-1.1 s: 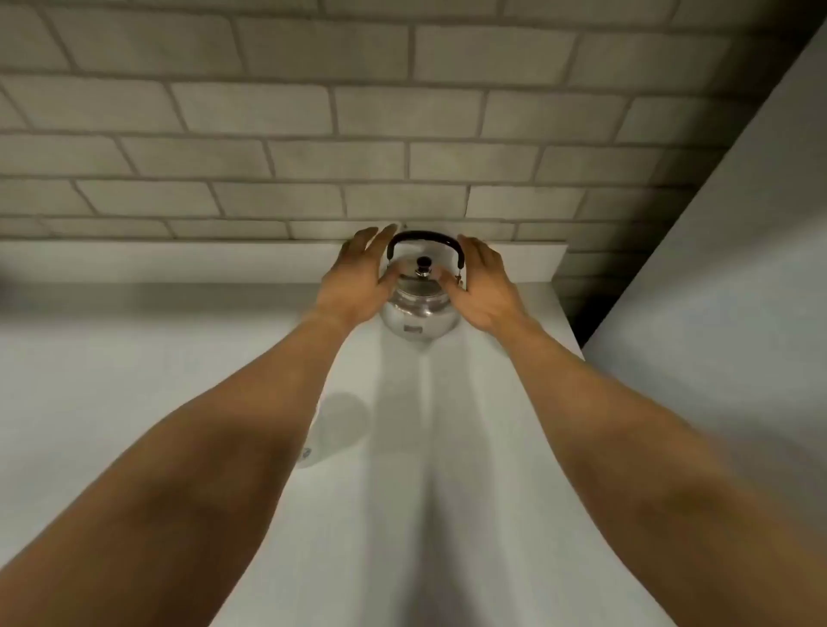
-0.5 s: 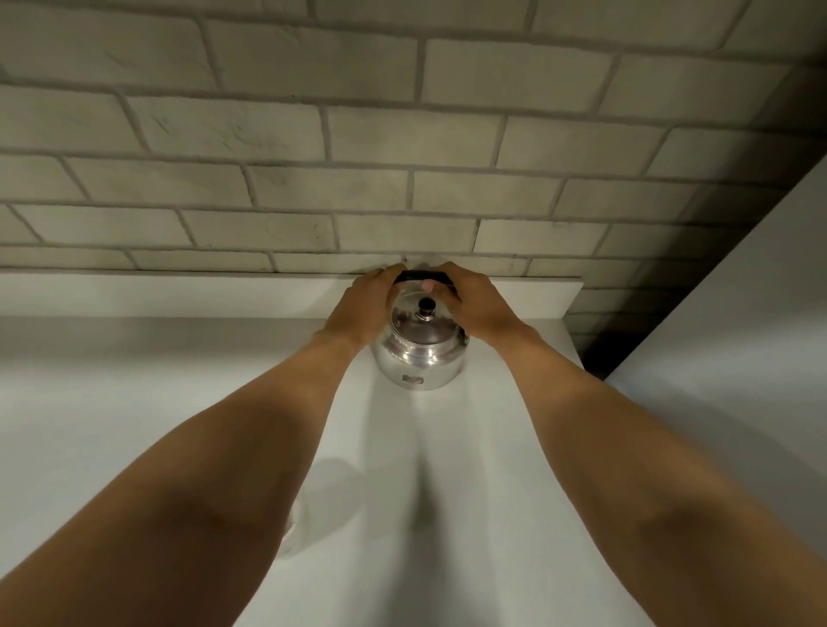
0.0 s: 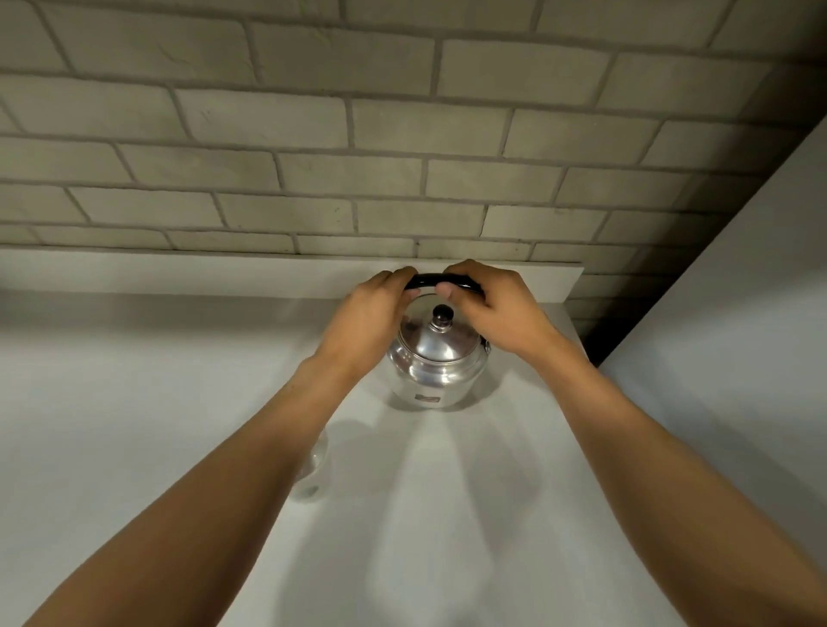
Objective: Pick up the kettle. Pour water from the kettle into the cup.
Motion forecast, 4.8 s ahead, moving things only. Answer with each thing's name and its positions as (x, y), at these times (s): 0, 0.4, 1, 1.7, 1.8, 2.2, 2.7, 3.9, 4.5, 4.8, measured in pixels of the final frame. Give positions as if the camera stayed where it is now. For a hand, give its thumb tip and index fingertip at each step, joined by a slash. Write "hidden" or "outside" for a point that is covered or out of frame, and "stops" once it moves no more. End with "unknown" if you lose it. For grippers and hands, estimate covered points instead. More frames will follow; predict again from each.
silver kettle with black handle: (437, 353) (449, 439) (443, 459) (435, 458) (436, 455) (436, 431) (449, 425) (446, 422) stops
left hand: (411, 288)/(413, 285) (425, 391)/(416, 345) (428, 486)/(432, 438) (407, 481)/(398, 434) (405, 478)/(396, 431) (402, 459)/(390, 412) (406, 455)/(392, 409) (401, 463)/(382, 414) stops
right hand: (443, 284)/(439, 283) (449, 360)/(442, 356) (424, 384)/(417, 377) (329, 383)/(330, 368) (323, 381)/(324, 371) (299, 370)/(307, 357) (279, 371)/(296, 360) (252, 393)/(279, 379) stops

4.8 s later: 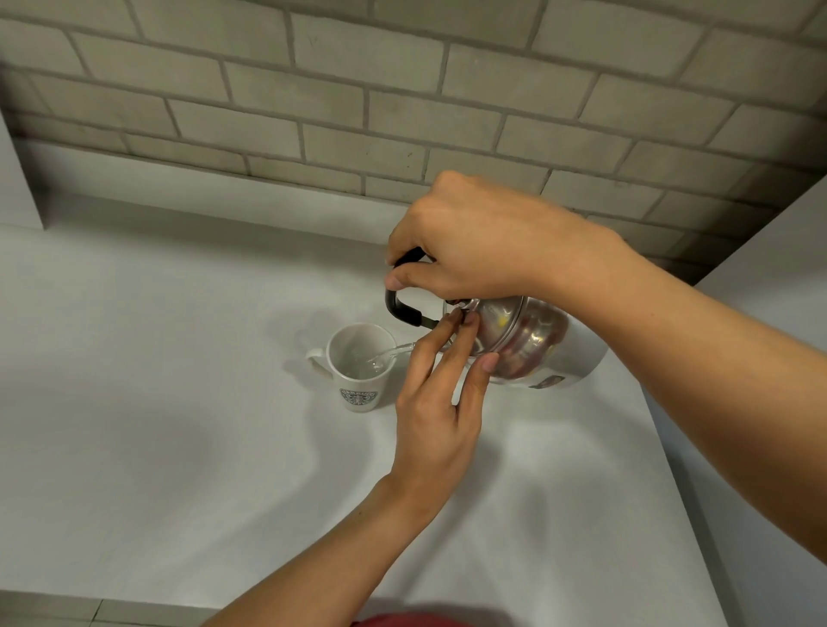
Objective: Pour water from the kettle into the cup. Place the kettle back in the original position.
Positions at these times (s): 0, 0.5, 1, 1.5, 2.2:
silver kettle with black handle: (522, 328) (511, 338) (493, 354) (511, 375) (485, 277)
left hand: (479, 357)/(464, 314) (468, 363)/(458, 323) (468, 364)/(467, 339) (490, 305)/(505, 276) (468, 223)/(480, 211)
right hand: (379, 276)/(392, 272) (376, 274)/(390, 273) (450, 272)/(447, 261) (523, 299)/(518, 282) (545, 260)/(530, 223)

